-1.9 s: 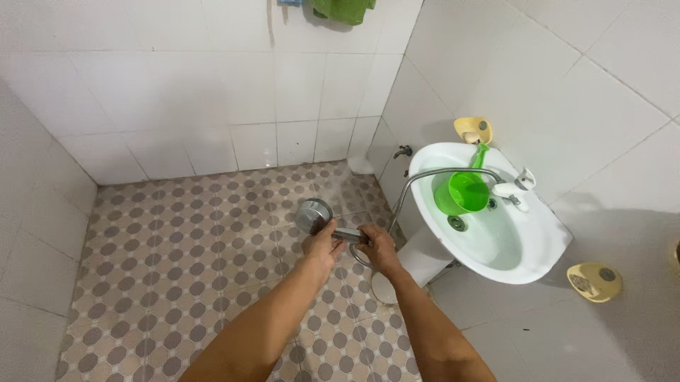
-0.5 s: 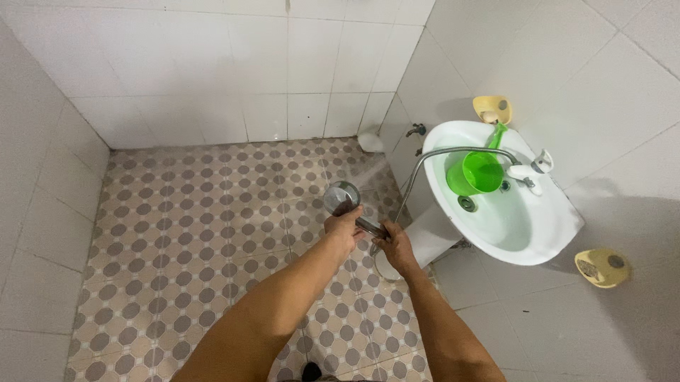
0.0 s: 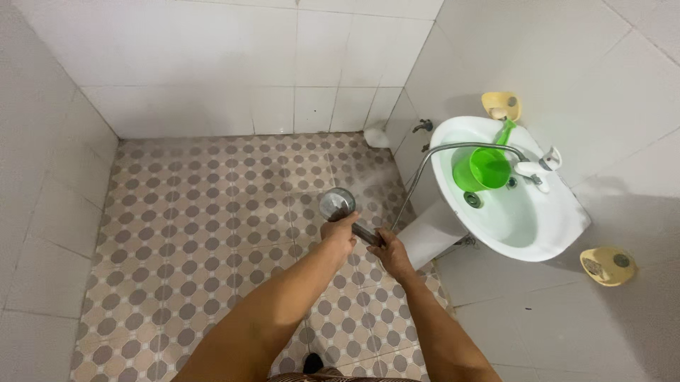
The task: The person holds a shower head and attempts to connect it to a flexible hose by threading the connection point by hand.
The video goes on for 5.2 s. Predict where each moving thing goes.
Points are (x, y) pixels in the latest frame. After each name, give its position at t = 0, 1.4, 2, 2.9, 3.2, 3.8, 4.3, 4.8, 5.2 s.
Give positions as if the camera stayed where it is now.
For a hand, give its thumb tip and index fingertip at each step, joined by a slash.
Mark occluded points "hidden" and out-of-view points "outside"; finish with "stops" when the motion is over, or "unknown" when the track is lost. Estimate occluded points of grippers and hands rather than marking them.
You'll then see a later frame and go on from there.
chrome handheld shower head with hose: (347, 215) (296, 269) (325, 267) (315, 281) (306, 286) (290, 291) (215, 348) outside (128, 373)
left hand: (357, 213)/(352, 221) (298, 264)/(296, 271) (332, 264)/(327, 269) (322, 279)/(318, 286) (313, 284)/(309, 288) (294, 285)/(294, 291) (208, 339)/(212, 342) outside (118, 376)/(137, 369)
right hand: (368, 249)/(372, 236) (329, 290)/(326, 270) (352, 297)/(354, 277) (342, 314)/(344, 293) (336, 318)/(338, 296) (325, 313)/(325, 292) (261, 339)/(251, 324) (190, 352)/(169, 349) (181, 328)/(159, 325)

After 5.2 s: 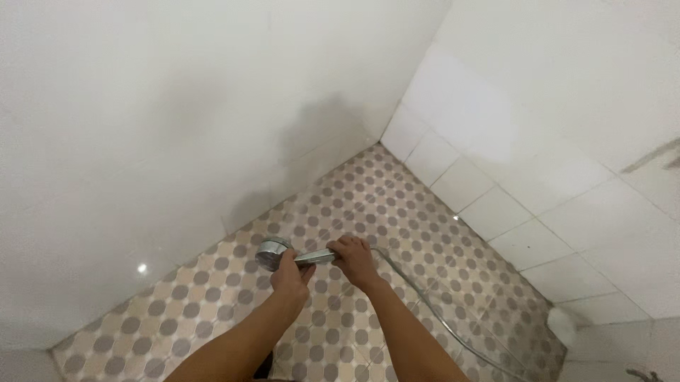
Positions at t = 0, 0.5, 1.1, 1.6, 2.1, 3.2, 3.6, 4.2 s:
chrome handheld shower head with hose: (294, 256) (315, 229) (332, 215) (330, 211) (334, 208) (357, 209) (372, 215) (388, 223)
left hand: (292, 252)/(297, 259) (314, 223)/(319, 233) (334, 210)/(335, 216) (332, 204)/(333, 211) (335, 203)/(334, 208) (359, 203)/(356, 210) (376, 211)/(370, 215) (392, 219)/(387, 225)
right hand: (334, 264)/(329, 249) (352, 243)/(352, 226) (368, 232)/(368, 217) (366, 229)/(366, 215) (368, 229)/(368, 213) (387, 234)/(390, 217) (401, 241)/(406, 225) (416, 251)/(422, 237)

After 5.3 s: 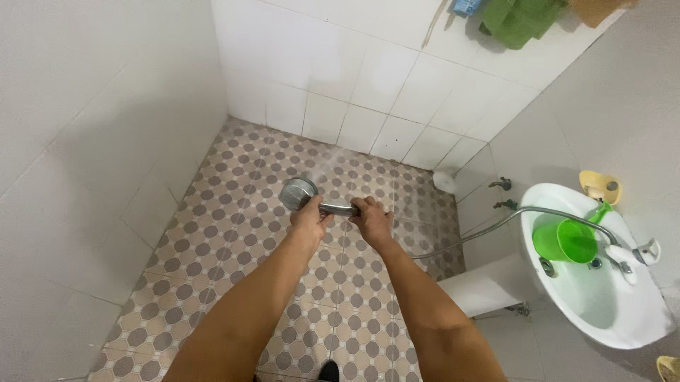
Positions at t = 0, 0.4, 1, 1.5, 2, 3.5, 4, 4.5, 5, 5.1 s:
chrome handheld shower head with hose: (317, 203) (300, 204) (192, 235) (213, 238) (280, 229) (334, 241) (300, 242) (175, 278) (185, 285) (197, 280)
left hand: (320, 198)/(315, 203) (304, 199)/(301, 207) (189, 229)/(195, 234) (211, 233)/(216, 239) (282, 223)/(281, 230) (336, 234)/(333, 241) (303, 232)/(300, 238) (173, 272)/(179, 279) (184, 275)/(187, 281) (194, 272)/(197, 277)
right hand: (351, 221)/(351, 204) (336, 221)/(335, 205) (241, 232)/(234, 216) (261, 239)/(253, 225) (320, 243)/(318, 226) (369, 268)/(369, 251) (338, 260)/(338, 243) (229, 276)/(221, 257) (237, 286)/(228, 269) (245, 284)/(237, 266)

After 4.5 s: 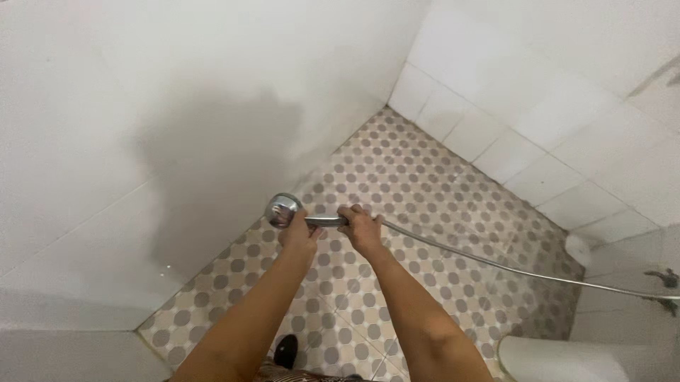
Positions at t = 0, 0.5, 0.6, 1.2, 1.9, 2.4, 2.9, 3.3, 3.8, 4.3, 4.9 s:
chrome handheld shower head with hose: (303, 216) (306, 225) (315, 225) (372, 242) (420, 279) (435, 290) (436, 273) (390, 235) (312, 227) (306, 228) (333, 211)
left hand: (304, 211)/(303, 220) (308, 218)/(306, 225) (314, 219)/(313, 225) (377, 235)/(372, 241) (425, 274)/(417, 277) (440, 286)/(433, 290) (441, 269)/(434, 271) (394, 228)/(388, 234) (312, 220)/(311, 229) (305, 223)/(306, 232) (334, 202)/(333, 210)
right hand: (340, 231)/(339, 214) (343, 242)/(341, 226) (349, 243)/(348, 227) (400, 273)/(405, 256) (443, 320)/(453, 305) (456, 336)/(470, 321) (455, 317)/(469, 301) (417, 268)/(425, 254) (350, 243)/(349, 225) (346, 241)/(341, 223) (372, 223)/(371, 207)

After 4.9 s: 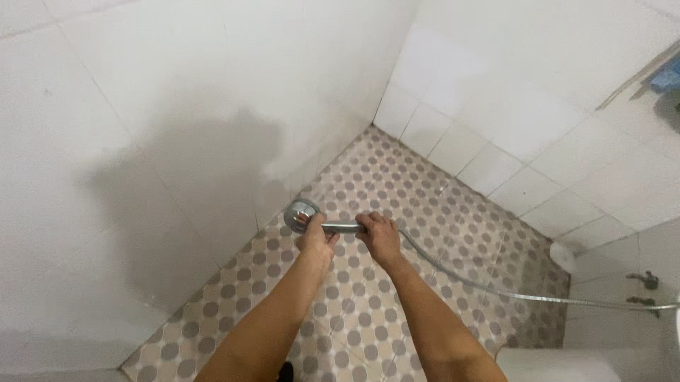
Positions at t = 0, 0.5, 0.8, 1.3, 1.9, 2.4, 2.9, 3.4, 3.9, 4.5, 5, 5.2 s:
chrome handheld shower head with hose: (320, 223) (328, 218) (338, 216) (363, 223) (405, 244) (427, 266) (432, 274) (426, 271) (397, 258) (351, 261) (368, 280) (358, 280)
left hand: (321, 215)/(319, 223) (328, 212)/(328, 221) (342, 211)/(338, 218) (366, 218)/(362, 225) (408, 240)/(404, 245) (430, 260)/(427, 264) (436, 269)/(431, 272) (429, 265)/(424, 271) (400, 252)/(396, 258) (354, 255)/(349, 262) (373, 274)/(367, 279) (363, 273)/(358, 278)
right hand: (359, 235)/(357, 220) (365, 235)/(364, 217) (375, 236)/(376, 219) (397, 249)/(401, 232) (436, 280)/(444, 262) (457, 308)/(466, 292) (460, 318)/(471, 300) (453, 315)/(462, 300) (424, 296)/(432, 280) (379, 293)/(384, 276) (391, 317)/(398, 299) (386, 315)/(391, 297)

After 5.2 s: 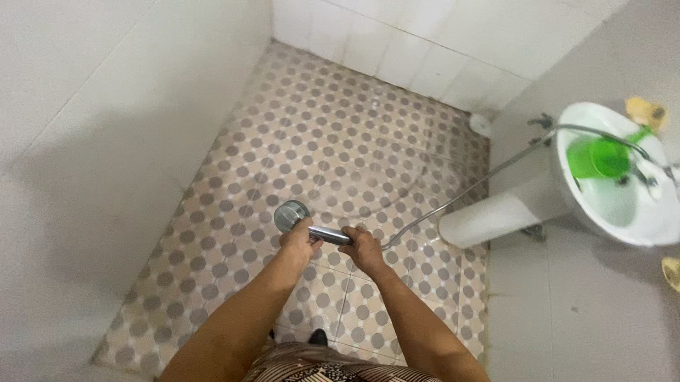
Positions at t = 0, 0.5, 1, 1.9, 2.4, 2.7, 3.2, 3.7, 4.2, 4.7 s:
chrome handheld shower head with hose: (308, 227) (237, 278) (201, 370) (244, 267) (257, 227) (261, 210) (263, 196) (272, 198) (296, 206) (334, 221)
left hand: (311, 218)/(308, 224) (231, 270)/(237, 275) (188, 368)/(203, 368) (237, 262)/(247, 267) (253, 222)/(258, 227) (259, 205)/(265, 212) (262, 193)/(266, 197) (273, 193)/(276, 199) (297, 201)/(297, 205) (336, 216)/(334, 216)
right hand: (341, 249)/(342, 232) (282, 270)/(271, 255) (245, 335)/(226, 326) (288, 257)/(276, 243) (303, 223)/(293, 208) (306, 206)/(297, 190) (309, 196)/(300, 181) (317, 209)/(312, 192) (338, 226)/(336, 208) (372, 250)/(375, 231)

